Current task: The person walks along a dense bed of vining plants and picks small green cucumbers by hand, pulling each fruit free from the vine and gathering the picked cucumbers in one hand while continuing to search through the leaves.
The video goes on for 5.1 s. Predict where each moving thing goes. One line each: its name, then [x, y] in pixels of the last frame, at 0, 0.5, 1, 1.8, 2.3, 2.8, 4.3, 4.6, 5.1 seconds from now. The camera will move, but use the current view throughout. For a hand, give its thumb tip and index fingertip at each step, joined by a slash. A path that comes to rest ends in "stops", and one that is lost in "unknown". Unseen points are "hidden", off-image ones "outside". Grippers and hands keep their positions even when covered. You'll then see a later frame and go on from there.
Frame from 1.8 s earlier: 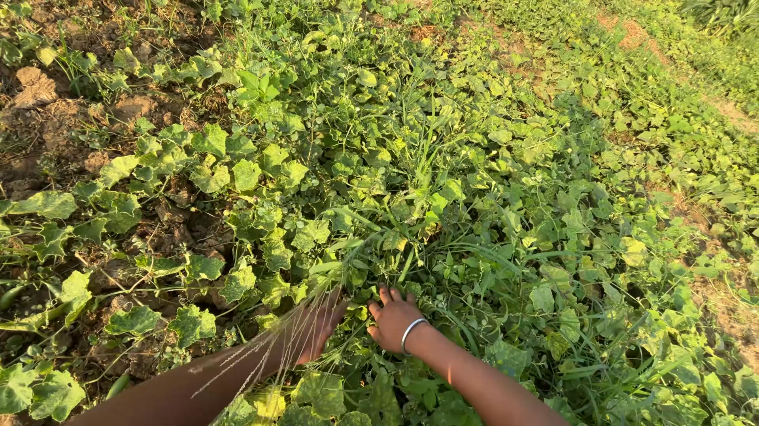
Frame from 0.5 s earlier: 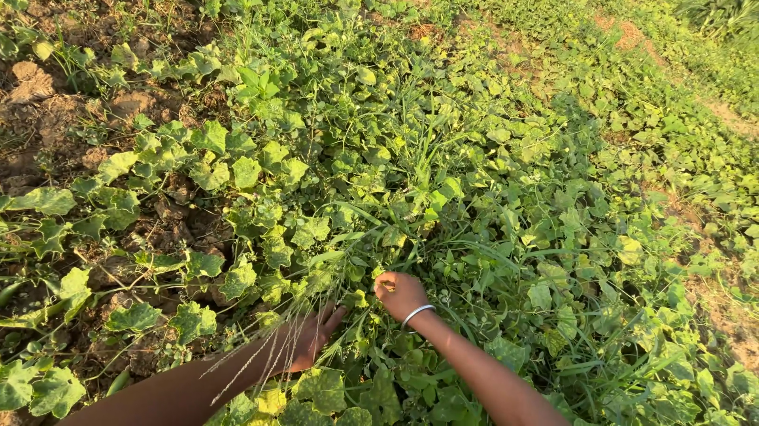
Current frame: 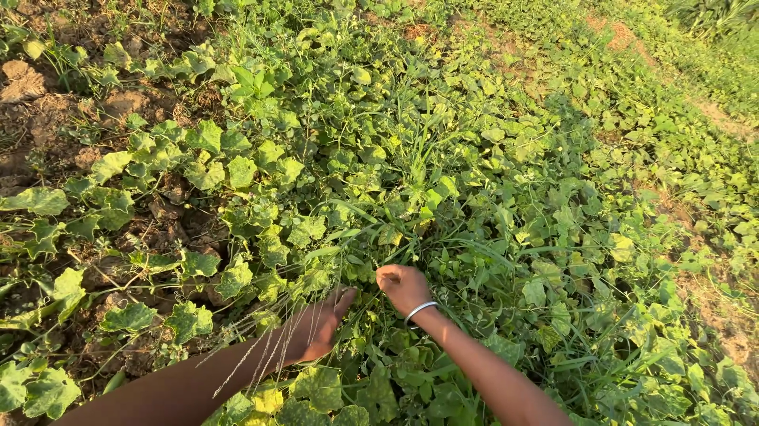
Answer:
left hand: [321, 340]/[349, 285] [324, 354]/[357, 312] [327, 334]/[350, 288] [306, 340]/[338, 295] [316, 333]/[332, 279] [311, 322]/[332, 287] [335, 344]/[363, 311] [321, 353]/[341, 332] [326, 351]/[350, 329]
right hand: [379, 280]/[379, 275] [381, 304]/[388, 288] [387, 304]/[390, 298] [372, 308]/[376, 304] [376, 321]/[376, 308] [376, 319]/[375, 308] [381, 305]/[381, 302] [366, 320]/[379, 302] [373, 306]/[378, 303]

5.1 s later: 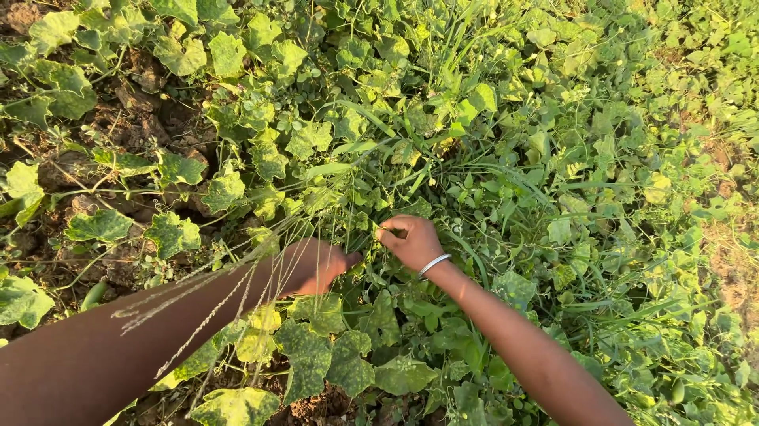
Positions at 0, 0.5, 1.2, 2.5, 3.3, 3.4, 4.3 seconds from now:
left hand: [324, 276]/[351, 255] [314, 284]/[338, 251] [158, 319]/[163, 275] outside outside unknown
right hand: [378, 233]/[384, 229] [360, 245]/[361, 236] [333, 299]/[330, 289] outside outside outside outside

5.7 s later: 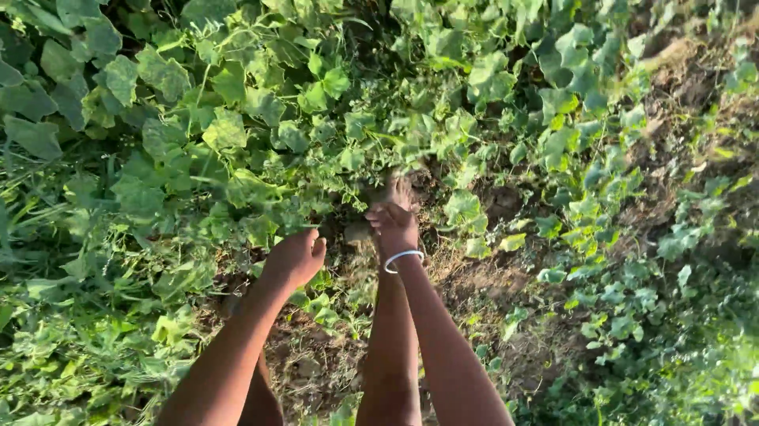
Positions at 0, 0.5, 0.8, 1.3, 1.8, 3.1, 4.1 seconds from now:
left hand: [322, 238]/[312, 243] [381, 237]/[369, 239] [394, 206]/[383, 198] [347, 181]/[343, 184] [378, 126]/[371, 131] [269, 162]/[257, 154] outside
right hand: [381, 206]/[371, 202] [392, 141]/[387, 143] [408, 156]/[407, 146] [427, 165]/[422, 168] [456, 144]/[440, 151] [290, 87]/[288, 74] outside

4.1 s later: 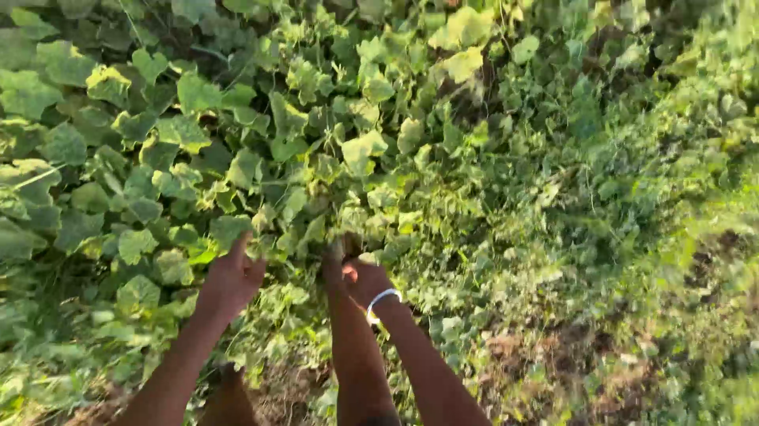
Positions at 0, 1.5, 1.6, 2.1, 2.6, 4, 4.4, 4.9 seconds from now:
left hand: [267, 260]/[250, 228] [351, 127]/[327, 92] [328, 152]/[308, 126] [299, 214]/[286, 203] [360, 173]/[342, 166] [545, 21]/[526, 26] [530, 29]/[512, 26] [596, 37]/[584, 38]
right hand: [349, 276]/[346, 270] [406, 204]/[414, 183] [415, 194]/[423, 174] [398, 142]/[399, 131] [425, 169]/[420, 160] [670, 59]/[658, 55] [683, 79]/[672, 79] [575, 88]/[568, 90]

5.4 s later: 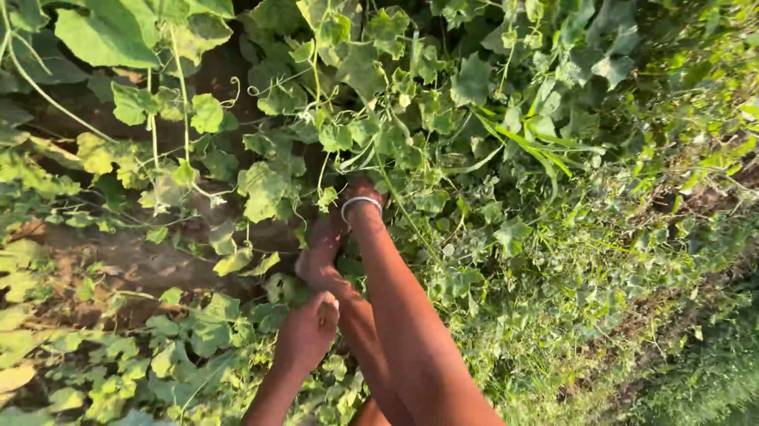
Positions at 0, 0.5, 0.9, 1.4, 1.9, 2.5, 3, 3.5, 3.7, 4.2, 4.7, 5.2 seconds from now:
small green cucumber: hidden [352, 223] hidden hidden hidden hidden hidden [288, 39] hidden hidden hidden hidden
left hand: [333, 305]/[329, 296] [283, 279]/[272, 277] [280, 233]/[263, 220] [302, 242]/[291, 241] [288, 252]/[280, 253] [286, 207]/[284, 204] unknown
right hand: [349, 189]/[349, 190] [361, 203]/[355, 204] [344, 220]/[335, 216] [347, 205]/[336, 213] [340, 211]/[327, 211] [327, 208]/[338, 204] [309, 93]/[293, 96] outside outside outside outside outside

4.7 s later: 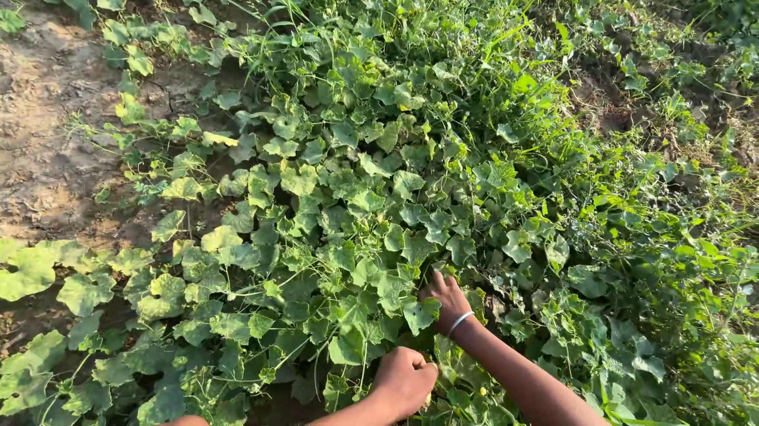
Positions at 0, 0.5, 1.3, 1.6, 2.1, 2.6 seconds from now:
small green cucumber: hidden hidden [425, 366] [399, 334] [416, 352] [433, 370]
small green cucumber: hidden hidden hidden [426, 323] [427, 351] [447, 373]
left hand: [433, 369]/[425, 382] [456, 377]/[448, 392] [424, 346]/[421, 363] [402, 313]/[404, 329] [433, 323]/[439, 339] [448, 354]/[443, 363]
right hand: [432, 316]/[426, 300] [428, 316]/[426, 305] [443, 290]/[438, 284] [444, 286]/[424, 287] [430, 325]/[442, 306] [470, 325]/[463, 331]

